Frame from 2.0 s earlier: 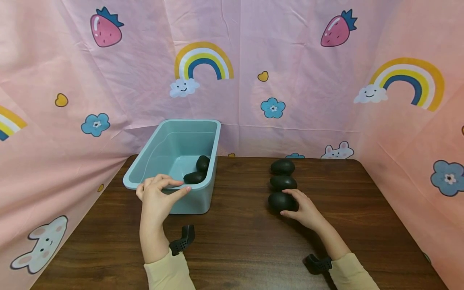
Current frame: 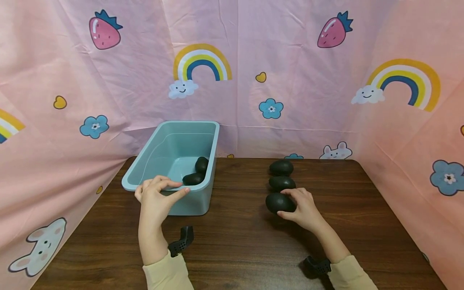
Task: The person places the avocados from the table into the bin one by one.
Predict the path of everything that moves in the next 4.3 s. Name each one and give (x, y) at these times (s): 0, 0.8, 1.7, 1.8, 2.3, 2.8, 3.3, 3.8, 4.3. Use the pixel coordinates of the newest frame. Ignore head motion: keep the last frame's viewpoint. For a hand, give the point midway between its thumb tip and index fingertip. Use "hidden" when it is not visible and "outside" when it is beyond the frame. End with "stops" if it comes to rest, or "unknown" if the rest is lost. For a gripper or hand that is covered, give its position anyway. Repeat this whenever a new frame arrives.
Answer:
dark green oval avocado: (280, 204) (277, 197) (273, 192) (272, 191) (267, 187) (261, 185) (254, 179) (244, 174) (234, 171)
right hand: (272, 203) (268, 197) (264, 190) (264, 190) (258, 186) (252, 184) (245, 177) (234, 172) (224, 170)

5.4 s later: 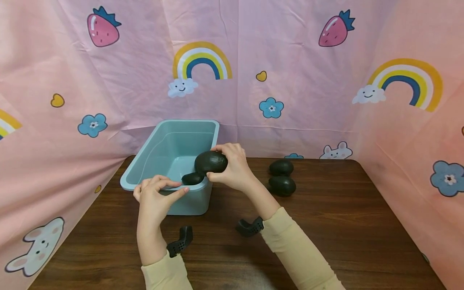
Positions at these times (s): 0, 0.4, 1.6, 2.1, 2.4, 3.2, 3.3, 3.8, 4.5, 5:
dark green oval avocado: (211, 164) (202, 164) (187, 165) (184, 165) (184, 165) hidden hidden hidden hidden hidden
right hand: (202, 163) (194, 163) (178, 163) (176, 162) (177, 162) (174, 160) (175, 160) (181, 159) (193, 155) (201, 156)

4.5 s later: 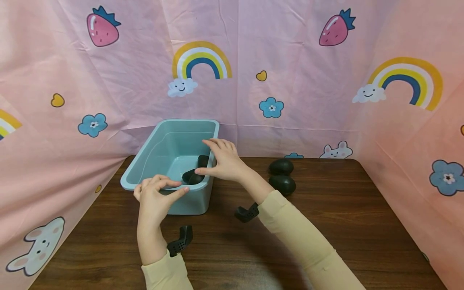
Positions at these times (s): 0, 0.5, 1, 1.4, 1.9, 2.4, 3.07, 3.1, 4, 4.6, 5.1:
right hand: (192, 155) (201, 156) (212, 156) (221, 157) (237, 160) (250, 162) (263, 166) (263, 166) (272, 172) (274, 176) (275, 179)

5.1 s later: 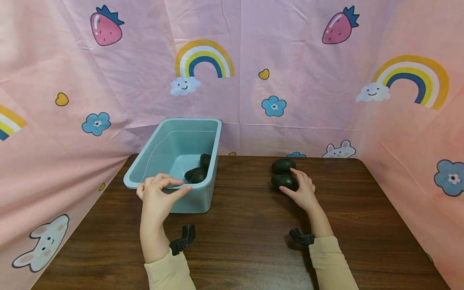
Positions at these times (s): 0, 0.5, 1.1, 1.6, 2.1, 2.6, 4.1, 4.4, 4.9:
dark green pear-shaped avocado: (284, 182) (284, 182) (284, 182) (284, 183) (285, 184) (286, 183) (281, 178) (277, 178) (269, 179)
right hand: (277, 178) (278, 180) (278, 180) (278, 181) (278, 182) (278, 181) (273, 177) (269, 177) (261, 177)

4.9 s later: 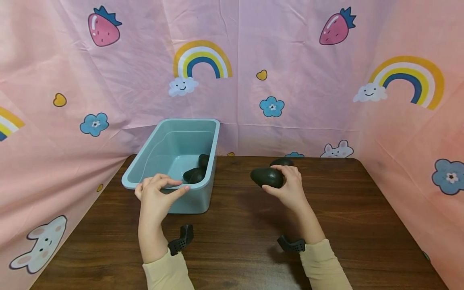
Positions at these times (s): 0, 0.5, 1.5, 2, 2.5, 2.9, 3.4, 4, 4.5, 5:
dark green pear-shaped avocado: (268, 178) (261, 171) (239, 157) (222, 156) (211, 157) (201, 158) (193, 160) (189, 165) (189, 165) (192, 170)
right hand: (259, 176) (252, 170) (231, 157) (215, 155) (204, 156) (194, 157) (186, 159) (182, 163) (183, 162) (183, 160)

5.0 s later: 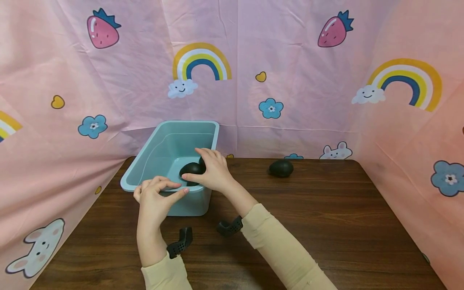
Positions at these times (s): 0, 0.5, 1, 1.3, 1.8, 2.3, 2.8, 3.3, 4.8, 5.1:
right hand: (182, 161) (185, 160) (191, 159) (196, 158) (207, 157) (218, 156) (231, 155) (242, 156) (266, 155) (268, 157)

